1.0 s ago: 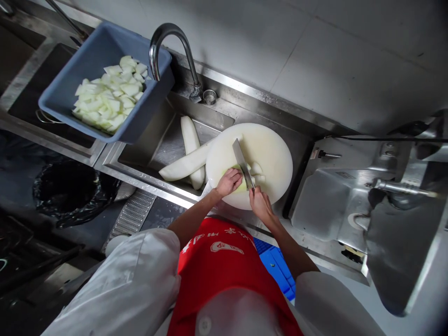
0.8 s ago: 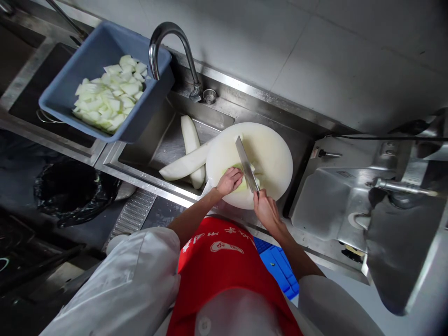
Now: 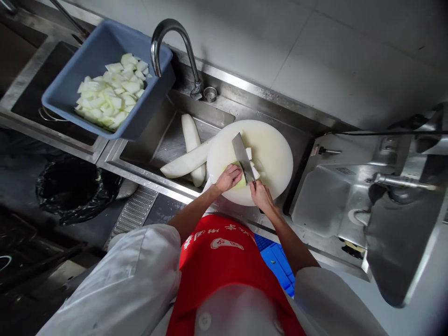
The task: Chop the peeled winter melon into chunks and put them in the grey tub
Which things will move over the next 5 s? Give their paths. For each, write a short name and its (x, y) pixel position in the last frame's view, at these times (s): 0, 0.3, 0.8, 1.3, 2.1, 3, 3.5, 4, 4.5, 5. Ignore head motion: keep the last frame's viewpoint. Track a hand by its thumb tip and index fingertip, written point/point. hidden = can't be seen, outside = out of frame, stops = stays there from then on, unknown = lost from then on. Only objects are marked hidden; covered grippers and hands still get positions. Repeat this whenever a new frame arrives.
steel cleaver with black handle: (244, 161) (246, 168) (239, 164) (244, 172) (243, 169) (243, 170) (236, 166) (239, 173) (235, 164) (238, 173)
left hand: (242, 174)/(245, 175) (242, 175)/(245, 175) (241, 175)/(243, 175) (240, 176)/(243, 175) (240, 178)/(241, 177) (237, 179)/(240, 178) stops
right hand: (251, 184)/(252, 187) (254, 196)/(257, 199) (247, 189)/(249, 192) (254, 201)/(257, 203) (252, 197)/(255, 198) (250, 199)/(254, 201) (243, 190)/(246, 191) (247, 201)/(251, 204) (241, 190)/(244, 192) (245, 199)/(248, 202)

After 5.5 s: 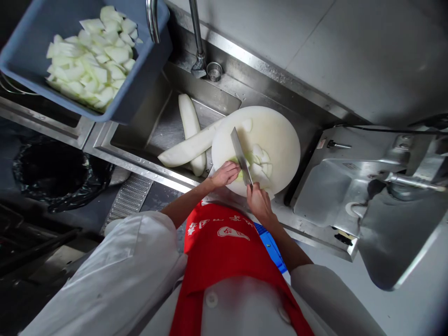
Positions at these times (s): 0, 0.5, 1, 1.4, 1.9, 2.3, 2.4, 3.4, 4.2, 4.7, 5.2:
steel cleaver with black handle: (242, 159) (239, 159) (242, 165) (236, 157) (241, 168) (234, 156) (234, 156) (231, 154) (200, 148) (147, 92) (306, 217)
left hand: (238, 174)/(241, 173) (238, 175)/(242, 173) (237, 175)/(241, 173) (236, 175)/(239, 174) (236, 174)/(240, 173) (234, 176)/(237, 174) (235, 176)/(237, 174) (235, 174)/(237, 173) (221, 191)/(229, 169) (91, 76)/(94, 54) (199, 184)/(207, 186)
right hand: (248, 187)/(251, 190) (246, 188)/(249, 191) (250, 195)/(253, 199) (243, 183)/(245, 186) (249, 195)/(252, 199) (241, 183)/(244, 186) (243, 185)/(246, 188) (241, 183)/(243, 186) (230, 184)/(232, 180) (172, 128)/(176, 120) (285, 246)/(297, 248)

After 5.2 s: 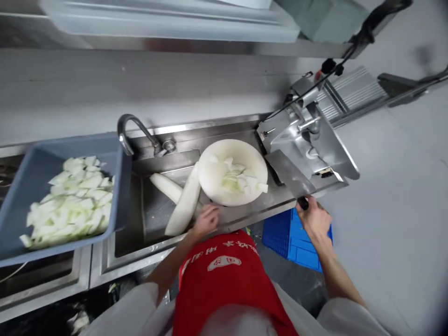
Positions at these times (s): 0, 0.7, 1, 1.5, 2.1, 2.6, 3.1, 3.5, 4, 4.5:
steel cleaver with black handle: (290, 177) (291, 188) (271, 186) (249, 195) (253, 189) (119, 201) (79, 219) (184, 188) (257, 194) (240, 180)
large bunch of melon chunks: (239, 180) (239, 180) (239, 180) (236, 174) (243, 167) (112, 188) (65, 202) hidden hidden hidden
left hand: (217, 214)/(224, 212) (250, 175)/(250, 170) (249, 186)/(238, 174) (249, 184)/(240, 174) (255, 178)/(247, 166) (116, 187)/(100, 181) (78, 197)/(81, 185) (71, 188)/(91, 183) (228, 172)/(219, 161) (233, 180)/(231, 167)
right hand: (298, 204)/(305, 199) (299, 203)/(296, 209) (278, 197)/(275, 203) (251, 200)/(252, 204) (254, 196)/(254, 201) (117, 219)/(136, 214) (78, 232)/(95, 223) (189, 209)/(200, 216) (257, 207)/(261, 217) (236, 194)/(238, 201)

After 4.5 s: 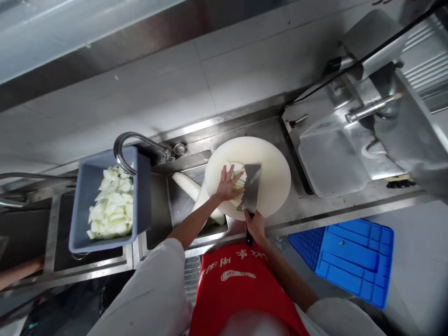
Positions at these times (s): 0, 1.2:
steel cleaver with black handle: (251, 191) (215, 196)
small bunch of melon chunks: (237, 183) (208, 190)
left hand: (243, 190)/(241, 174) (219, 196)/(214, 176)
right hand: (244, 210)/(247, 216) (206, 220)/(215, 220)

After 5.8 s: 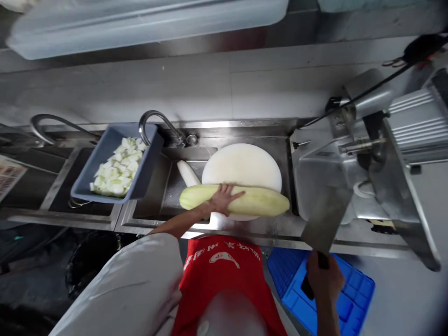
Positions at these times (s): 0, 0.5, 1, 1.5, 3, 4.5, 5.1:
steel cleaver with black handle: (326, 222) (279, 188) (276, 181) (268, 178) (258, 172) (255, 174) (256, 175)
long whole peeled winter melon: (234, 200) (218, 194) (216, 195) (217, 195) (213, 195) (215, 196) (224, 186)
left hand: (230, 218)/(247, 192) (225, 209)/(227, 184) (265, 189)/(266, 185) (265, 189)/(267, 184) (261, 187)/(260, 187) (240, 206)/(252, 187) (241, 154)/(230, 144)
right hand: (316, 254)/(316, 260) (285, 212)/(286, 216) (289, 206)/(286, 202) (282, 201)/(280, 198) (272, 195)/(271, 191) (265, 194)/(265, 192) (266, 197)/(265, 193)

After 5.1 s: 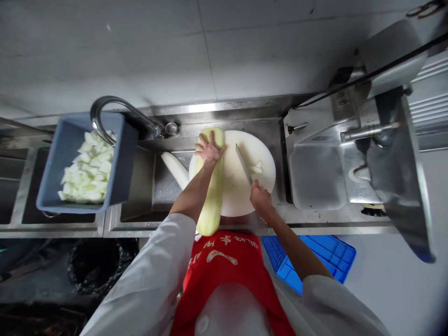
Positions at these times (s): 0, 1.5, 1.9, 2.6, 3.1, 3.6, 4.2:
steel cleaver with black handle: (244, 166) (251, 166) (247, 163) (248, 165) (240, 153) (238, 152) (236, 154)
long whole peeled winter melon: (211, 181) (199, 175) (199, 181) (198, 181) (193, 182) stops
left hand: (226, 144)/(212, 132) (194, 191)/(197, 162) (218, 190)/(213, 164) (241, 170)/(245, 165) (241, 170)/(243, 165) (239, 169)/(240, 166) (236, 178)/(239, 167)
right hand: (256, 190)/(254, 185) (258, 189)/(257, 182) (255, 192)/(253, 184) (258, 192)/(255, 185) (252, 183)/(250, 176) (247, 177)/(248, 173) (244, 179)/(246, 172)

